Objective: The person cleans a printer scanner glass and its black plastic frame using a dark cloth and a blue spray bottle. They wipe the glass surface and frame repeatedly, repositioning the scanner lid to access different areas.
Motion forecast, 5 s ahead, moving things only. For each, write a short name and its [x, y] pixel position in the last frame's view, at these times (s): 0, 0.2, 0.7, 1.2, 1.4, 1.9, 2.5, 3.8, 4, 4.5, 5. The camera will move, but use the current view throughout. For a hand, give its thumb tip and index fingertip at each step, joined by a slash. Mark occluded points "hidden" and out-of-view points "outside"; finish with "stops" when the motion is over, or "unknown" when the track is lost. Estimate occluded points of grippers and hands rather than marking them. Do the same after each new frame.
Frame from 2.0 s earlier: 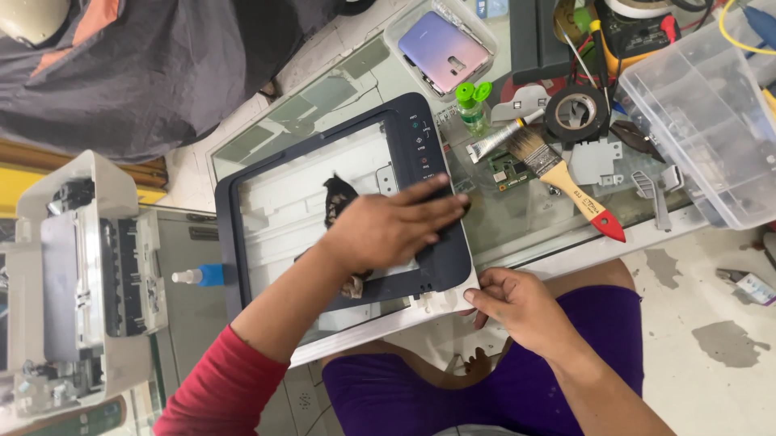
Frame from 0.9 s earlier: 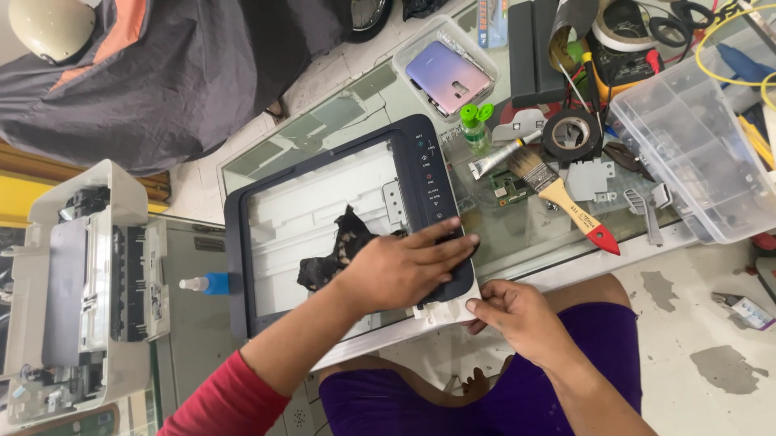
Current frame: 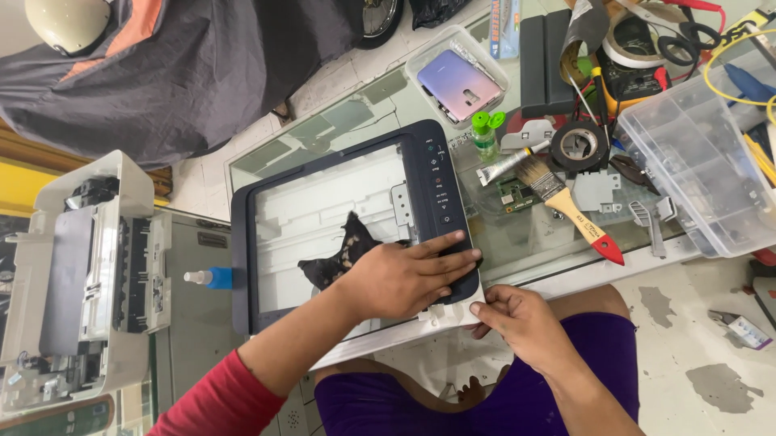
dark patterned cloth: [346, 254] [352, 229] [335, 285] [374, 302] [397, 266] [353, 294] [304, 352] [237, 379] [272, 327] [286, 260] [313, 265]
scanner unit with black frame: [349, 233] [353, 229] [349, 232] [350, 231] [352, 227] [353, 222] [358, 224] [380, 222] [372, 224] [359, 224] [360, 227]
left hand: [446, 283]/[471, 262] [437, 200]/[451, 173] [441, 277]/[447, 252] [423, 239]/[423, 197] [416, 179]/[413, 147] [424, 262]/[435, 225] [294, 337]/[292, 305] [270, 320]/[263, 304] [272, 253]/[257, 238] [340, 188]/[339, 180] [381, 300]/[405, 268]
right hand: [472, 306]/[472, 312] [475, 305]/[472, 313] [468, 310]/[462, 305] [468, 303]/[460, 293] [476, 306]/[473, 285] [471, 302]/[461, 290] [478, 299]/[475, 311] [512, 290]/[497, 301] [505, 294]/[496, 304] [492, 298]/[489, 317] [491, 299]/[485, 315]

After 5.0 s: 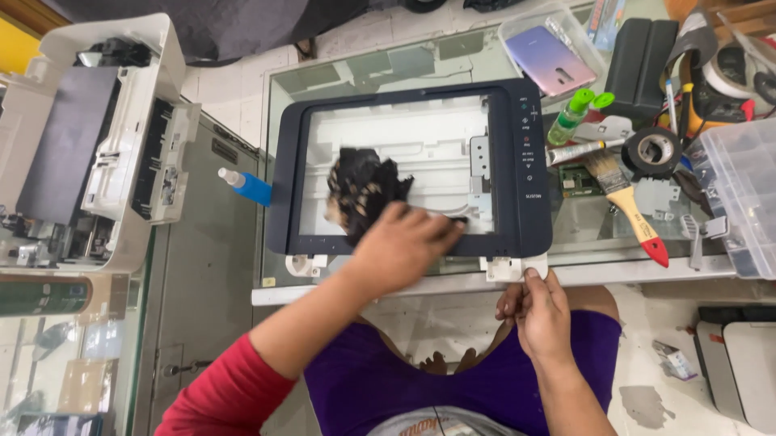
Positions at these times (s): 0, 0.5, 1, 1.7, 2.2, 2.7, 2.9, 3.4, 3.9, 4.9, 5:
dark patterned cloth: [366, 194] [344, 349] [483, 342] [451, 154] [380, 127] [330, 188] [431, 150] [364, 122] [385, 180] [318, 194] [330, 209]
left hand: [427, 245]/[459, 220] [306, 292]/[323, 272] [328, 299]/[341, 277] [287, 262]/[296, 258] [302, 264]/[314, 249] [300, 262]/[315, 261] [302, 263]/[315, 260] [306, 263]/[318, 255] [300, 263]/[314, 265] stops
right hand: [529, 269]/[520, 282] [456, 347]/[438, 320] [494, 334]/[483, 294] [440, 178]/[454, 131] [368, 155]/[372, 115] [336, 224]/[321, 185] [431, 190]/[423, 153] [350, 153]/[357, 117] [391, 226]/[379, 184] [323, 235]/[312, 194] [342, 252]/[324, 212]

